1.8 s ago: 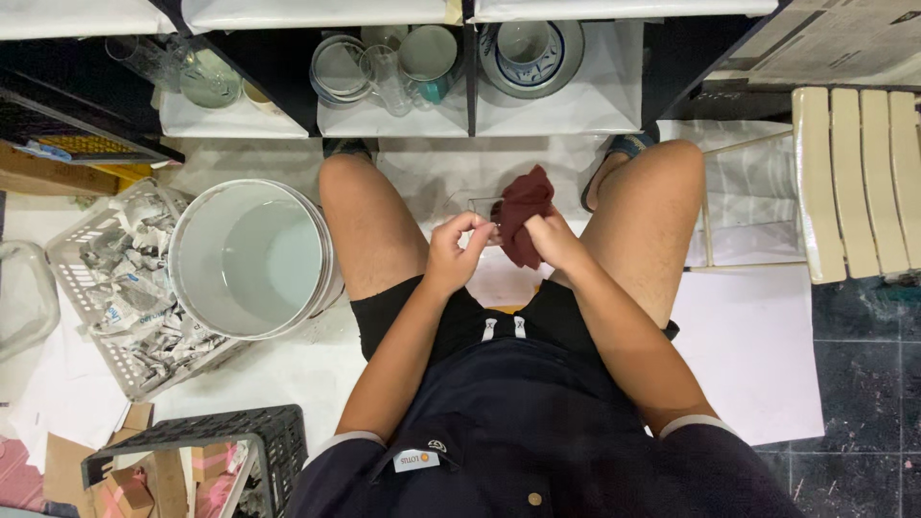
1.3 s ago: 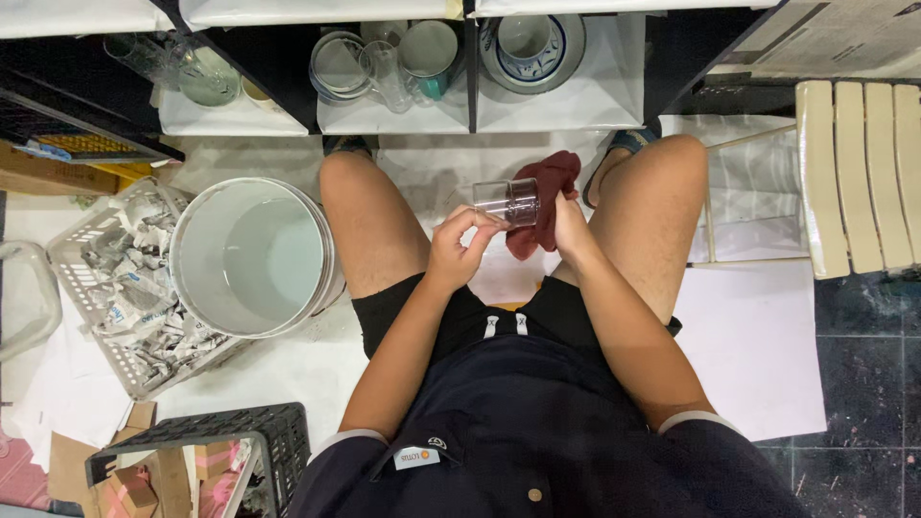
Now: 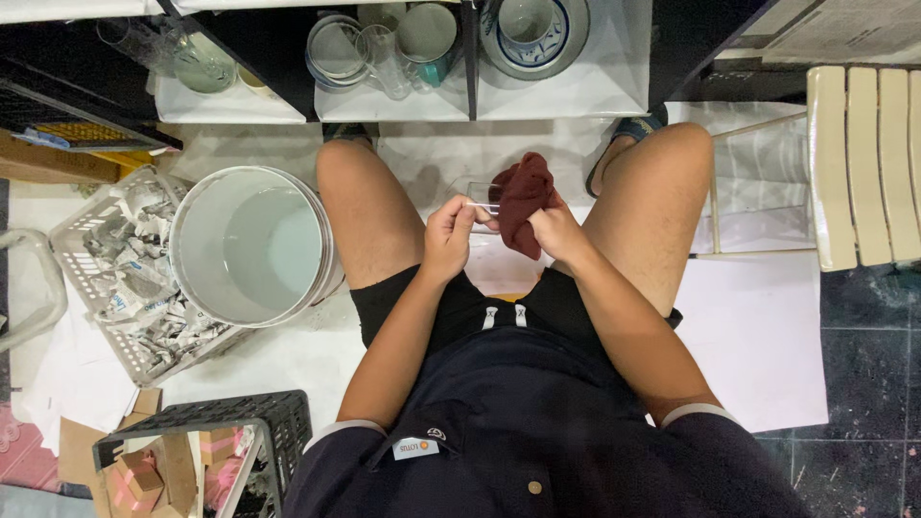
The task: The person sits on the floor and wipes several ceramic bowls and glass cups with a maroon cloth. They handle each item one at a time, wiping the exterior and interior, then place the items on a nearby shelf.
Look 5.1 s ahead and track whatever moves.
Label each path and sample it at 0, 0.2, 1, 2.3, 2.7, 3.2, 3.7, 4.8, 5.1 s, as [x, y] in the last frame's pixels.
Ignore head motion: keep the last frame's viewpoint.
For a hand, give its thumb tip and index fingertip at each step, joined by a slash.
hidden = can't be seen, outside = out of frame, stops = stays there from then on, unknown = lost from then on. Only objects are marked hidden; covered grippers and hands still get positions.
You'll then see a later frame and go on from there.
maroon cloth: [524, 200] [520, 201] [581, 190] [523, 231] [620, 181] [632, 198] [635, 194] [634, 183] [617, 173]
clear drinking glass: [488, 203] [483, 209] [479, 202] [491, 217] [494, 209] outside outside outside outside
left hand: [471, 208]/[482, 221] [476, 209]/[469, 209] [490, 230]/[468, 172] [465, 212]/[489, 192] [503, 236]/[501, 160] outside outside [583, 96]/[584, 80] [536, 84]/[532, 66]
right hand: [524, 202]/[516, 181] [521, 199]/[512, 182] [562, 193]/[560, 165] [542, 244]/[519, 213] [595, 175]/[594, 142] [585, 192]/[587, 167] [587, 187]/[594, 151] [574, 192]/[578, 155] [571, 190]/[587, 174]

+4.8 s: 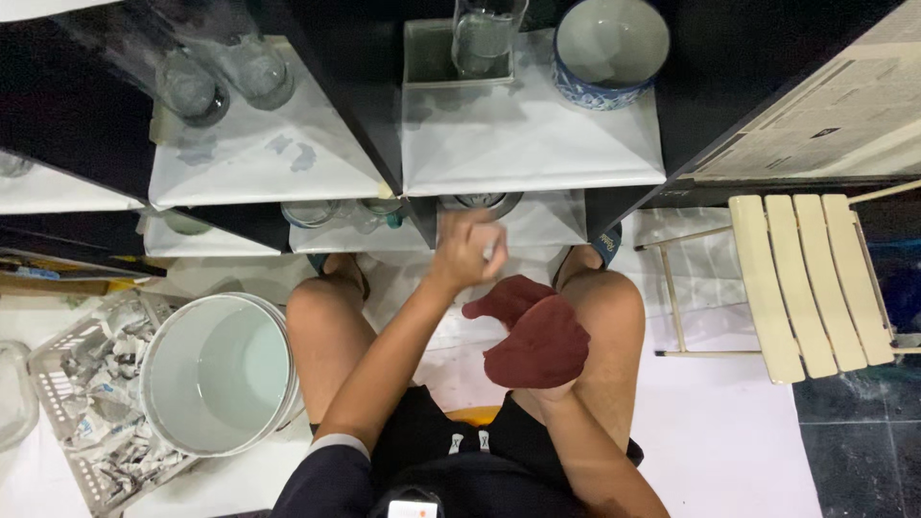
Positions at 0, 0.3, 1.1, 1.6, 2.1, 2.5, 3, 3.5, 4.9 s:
maroon cloth: [534, 337] [519, 327] [428, 380] [346, 439] [364, 403] [469, 379] [487, 377] [458, 360] [465, 357]
small blue and white ceramic cup: hidden hidden [278, 302] [234, 343] [306, 357] [413, 368] [446, 367] [419, 384] [432, 355]
left hand: [503, 233]/[500, 223] [474, 203]/[470, 188] [302, 325]/[294, 319] [234, 359]/[239, 357] [272, 354]/[287, 346] [426, 386]/[411, 372] [449, 375]/[435, 370] [388, 366]/[402, 376] [425, 302]/[440, 324]
right hand: [484, 343]/[482, 314] [480, 341]/[493, 329] [397, 392]/[397, 373] [325, 460]/[317, 439] [347, 421]/[338, 401] [423, 345]/[419, 329] [457, 331]/[452, 313] [422, 349]/[408, 332] [461, 378]/[449, 361]

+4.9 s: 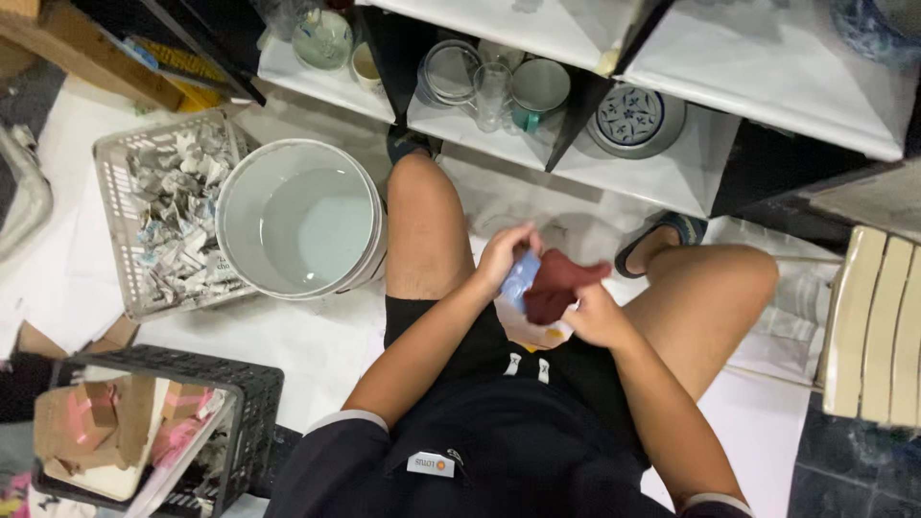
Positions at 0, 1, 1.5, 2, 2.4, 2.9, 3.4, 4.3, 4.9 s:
maroon cloth: [558, 285] [570, 252] [591, 259] [600, 254] [599, 262] [609, 251] [599, 248] [510, 283] [542, 272]
small blue and white ceramic cup: [521, 276] [551, 236] [572, 228] [588, 222] [578, 229] [590, 220] [571, 220] [474, 269] [516, 244]
left hand: [530, 223]/[534, 250] [551, 254]/[551, 215] [552, 229]/[555, 245] [561, 238]/[568, 221] [561, 240]/[571, 232] [568, 238]/[572, 214] [553, 255]/[553, 213] [472, 316]/[449, 258] [508, 280]/[505, 232]
right hand: [548, 304]/[539, 285] [572, 245]/[562, 241] [575, 261]/[575, 246] [592, 247]/[593, 231] [583, 263]/[578, 241] [600, 246]/[610, 219] [580, 251]/[589, 223] [498, 279]/[499, 242] [536, 250]/[523, 236]

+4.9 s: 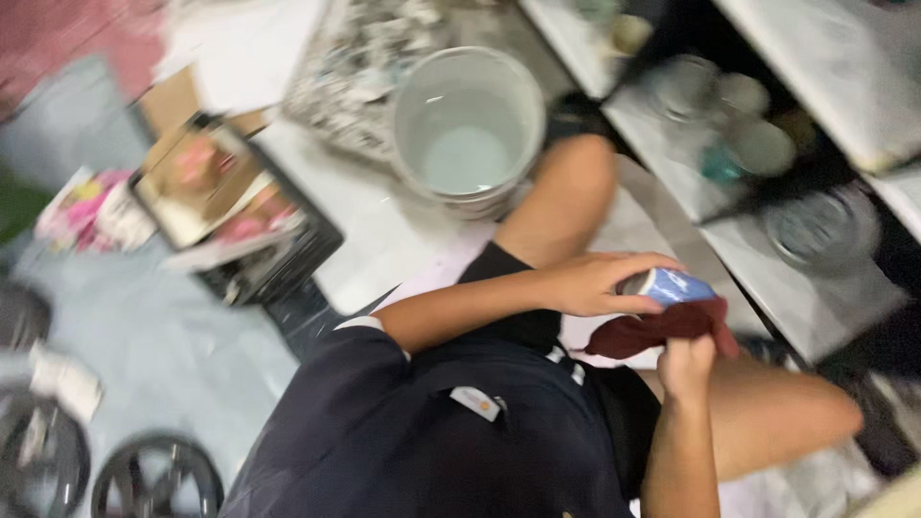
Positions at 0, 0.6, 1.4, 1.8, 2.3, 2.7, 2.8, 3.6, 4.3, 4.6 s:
maroon cloth: [665, 328] [734, 361] [686, 332] [684, 339] [694, 332] [693, 335] [707, 340] [687, 330] [702, 380] [663, 368]
small blue and white ceramic cup: [671, 288] [725, 327] [689, 296] [700, 303] [697, 290] [697, 294] [696, 296] [690, 291] [722, 356] [664, 334]
stained white paper sheet: [655, 223] [655, 223] [655, 223] [655, 223] [655, 223] [655, 223] [655, 223] [655, 223] [606, 295] [607, 287]
left hand: [651, 313]/[679, 271] [680, 298]/[676, 319] [678, 306]/[682, 295] [671, 302]/[691, 288] [682, 296]/[712, 275] [675, 298]/[706, 273] [664, 273]/[674, 281] [671, 292]/[693, 279] [607, 376]/[610, 376] [591, 364]/[596, 362]
right hand: [677, 306]/[671, 285] [704, 350]/[709, 341] [660, 328]/[672, 310] [675, 335]/[687, 321] [670, 331]/[681, 310] [678, 328]/[684, 313] [677, 336]/[669, 319] [671, 330]/[683, 316] [707, 379]/[711, 371] [652, 359]/[643, 355]

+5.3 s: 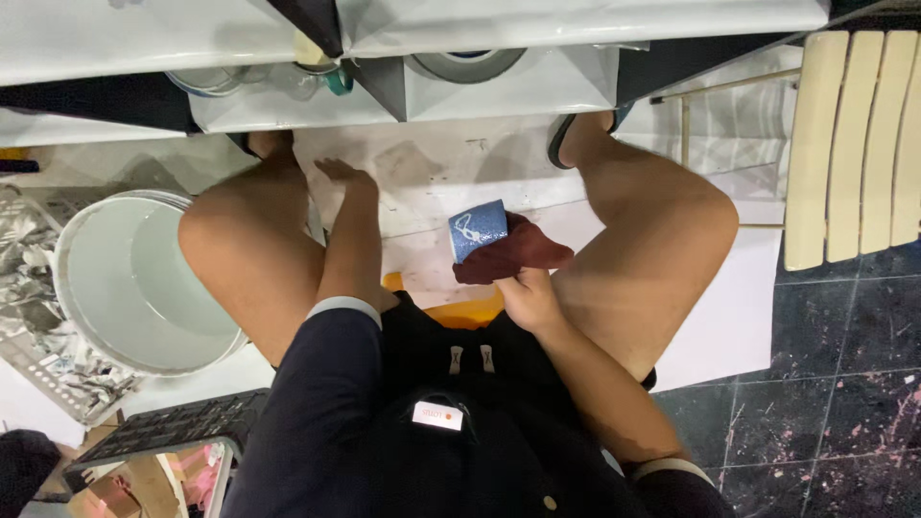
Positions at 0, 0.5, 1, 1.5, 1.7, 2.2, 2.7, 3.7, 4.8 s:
maroon cloth: [514, 252] [484, 251] [428, 275] [424, 296] [425, 278] [444, 245] [433, 273] [443, 203] [416, 243]
small blue and white ceramic cup: [478, 229] [451, 223] [388, 267] [388, 256] [399, 246] [406, 225] [387, 234] [360, 230] [370, 259]
stained white paper sheet: [432, 173] outside stops
left hand: [373, 169]/[363, 159] [434, 160]/[421, 157] [333, 307]/[338, 272] [363, 232]/[400, 238] [366, 229]/[408, 226] [383, 264]/[386, 216] [349, 229]/[380, 232] [314, 226]/[358, 220] [380, 264]/[382, 259]
right hand: [491, 265]/[484, 258] [467, 263]/[457, 254] [415, 283]/[403, 270] [402, 315]/[380, 311] [403, 292]/[390, 269] [429, 253]/[415, 236] [398, 295]/[384, 288] [438, 233]/[421, 210] [406, 246]/[403, 214]

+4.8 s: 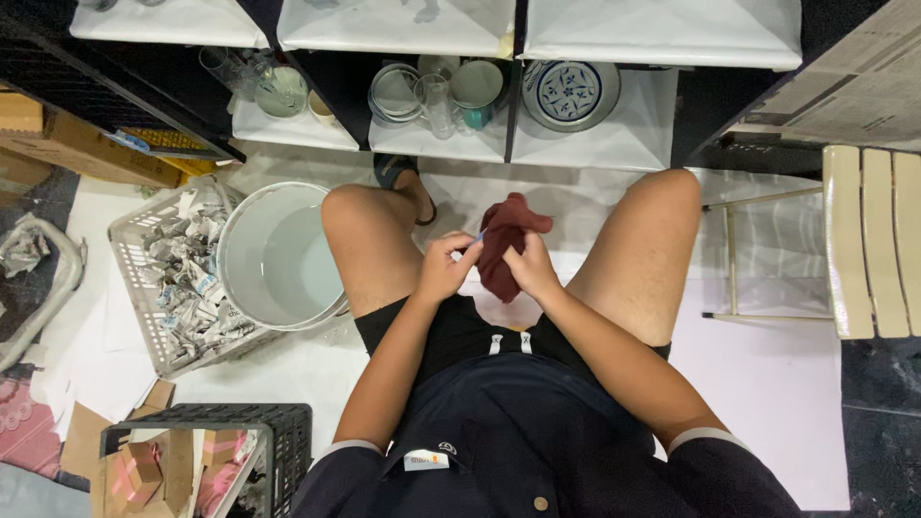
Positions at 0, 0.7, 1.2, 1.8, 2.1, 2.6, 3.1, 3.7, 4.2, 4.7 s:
maroon cloth: [507, 242] [521, 254] [535, 256] [469, 250] [479, 243] [524, 229] [570, 224] [522, 226] [510, 252] [481, 239]
small blue and white ceramic cup: [473, 245] [503, 232] [504, 241] [495, 238] [491, 237] [484, 235] [469, 235] [484, 243] [494, 253] hidden
left hand: [481, 247]/[480, 248] [509, 247]/[499, 254] [505, 247]/[499, 251] [476, 238]/[487, 229] [466, 228]/[485, 223] [454, 227]/[474, 231] [434, 224]/[461, 226] [461, 231]/[483, 224] [486, 253]/[493, 244] [449, 228]/[462, 213]
right hand: [500, 240]/[500, 221] [531, 232]/[519, 221] [524, 245]/[521, 233] [484, 285]/[480, 247] [484, 271]/[485, 229] [526, 240]/[522, 228] [568, 223]/[566, 201] [504, 260]/[507, 222] [517, 238]/[514, 217] [504, 256]/[510, 220]

